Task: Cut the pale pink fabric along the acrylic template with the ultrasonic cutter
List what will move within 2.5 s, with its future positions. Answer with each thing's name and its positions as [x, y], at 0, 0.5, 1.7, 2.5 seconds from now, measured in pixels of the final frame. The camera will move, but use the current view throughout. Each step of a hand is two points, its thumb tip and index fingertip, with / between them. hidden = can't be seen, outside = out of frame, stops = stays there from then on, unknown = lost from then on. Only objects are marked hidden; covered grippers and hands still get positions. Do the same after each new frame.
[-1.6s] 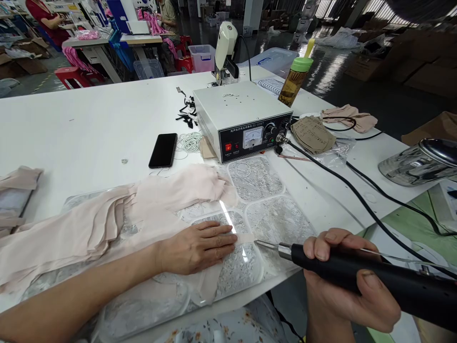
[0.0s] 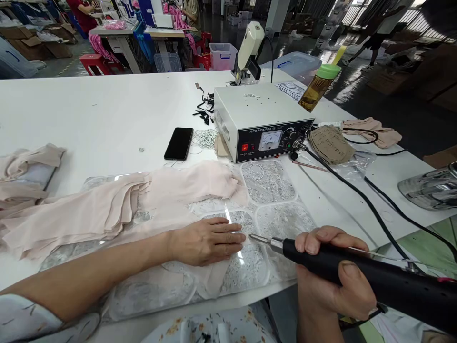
black handheld ultrasonic cutter: [353, 269] [355, 268] [359, 283] [364, 288]
pale pink fabric piece: [208, 269] [208, 269] [207, 277] [211, 278]
left hand: [231, 258]/[242, 249] [231, 257]/[242, 250] [224, 260]/[234, 251] [217, 262]/[224, 248]
right hand: [340, 261]/[336, 246] [337, 259]/[334, 248] [350, 275]/[351, 261] [364, 286]/[358, 265]

